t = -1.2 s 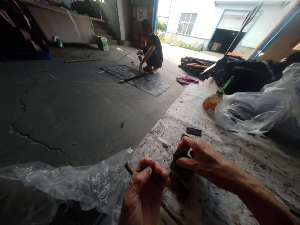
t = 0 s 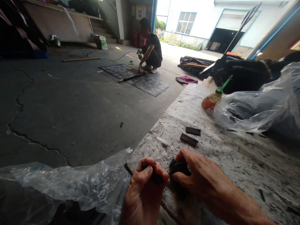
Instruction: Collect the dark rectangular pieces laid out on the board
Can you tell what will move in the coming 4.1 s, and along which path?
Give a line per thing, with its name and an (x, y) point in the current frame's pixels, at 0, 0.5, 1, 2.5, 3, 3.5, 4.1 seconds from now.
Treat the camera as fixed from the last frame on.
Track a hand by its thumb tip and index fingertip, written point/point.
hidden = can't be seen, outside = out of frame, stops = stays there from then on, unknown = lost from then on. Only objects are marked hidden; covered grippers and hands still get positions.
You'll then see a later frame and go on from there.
bunch of dark rectangular pieces with a thin strip: (153, 174) (154, 174) (154, 174) hidden hidden hidden (150, 196)
dark rectangular piece: (189, 140) (189, 140) (189, 140) (189, 140) (187, 137) (178, 175) (177, 185)
right hand: (184, 174)/(180, 168) (184, 172)/(182, 168) (183, 170)/(181, 167) (190, 138)/(186, 134) (191, 140)/(190, 141) (177, 171)/(177, 172) (182, 186)/(177, 191)

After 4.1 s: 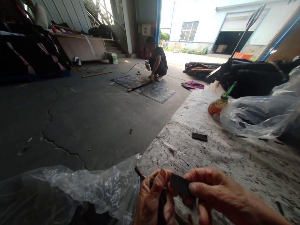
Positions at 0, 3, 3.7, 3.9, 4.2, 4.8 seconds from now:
dark rectangular piece: hidden (182, 188) outside hidden hidden hidden
right hand: (186, 186)/(182, 192) (195, 200)/(198, 205) outside unknown

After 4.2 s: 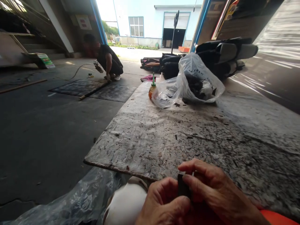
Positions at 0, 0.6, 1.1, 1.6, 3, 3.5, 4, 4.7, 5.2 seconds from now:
dark rectangular piece: (184, 186) (192, 193) (184, 193) (191, 204) (189, 210) (190, 212) (192, 213) stops
left hand: (198, 202)/(194, 197) (202, 205)/(202, 208) (191, 193)/(187, 205) (194, 196)/(190, 192) (190, 194)/(191, 213) (191, 196)/(190, 211) (189, 196)/(193, 216) (192, 200)/(198, 203) (192, 200)/(200, 202)
right hand: (182, 176)/(177, 174) (195, 187)/(191, 190) (196, 197)/(192, 202) (200, 208)/(196, 215) (198, 212)/(193, 203) unknown

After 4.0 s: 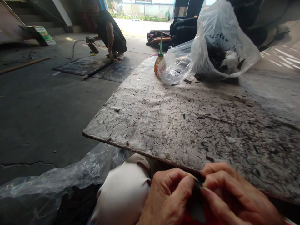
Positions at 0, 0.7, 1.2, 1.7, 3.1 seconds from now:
dark rectangular piece: (196, 195) (199, 196) (198, 195) (199, 194) (199, 189)
left hand: (195, 177)/(198, 197) (199, 182)/(205, 185) (198, 182)/(207, 185) (203, 193)/(198, 175) (198, 176)/(191, 170)

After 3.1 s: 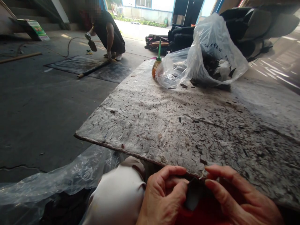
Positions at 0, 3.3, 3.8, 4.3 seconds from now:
dark rectangular piece: (194, 193) (202, 190) (203, 191) (205, 191)
left hand: (192, 179)/(186, 174) (193, 188)/(185, 197) (195, 188)/(187, 196) (193, 182)/(183, 179)

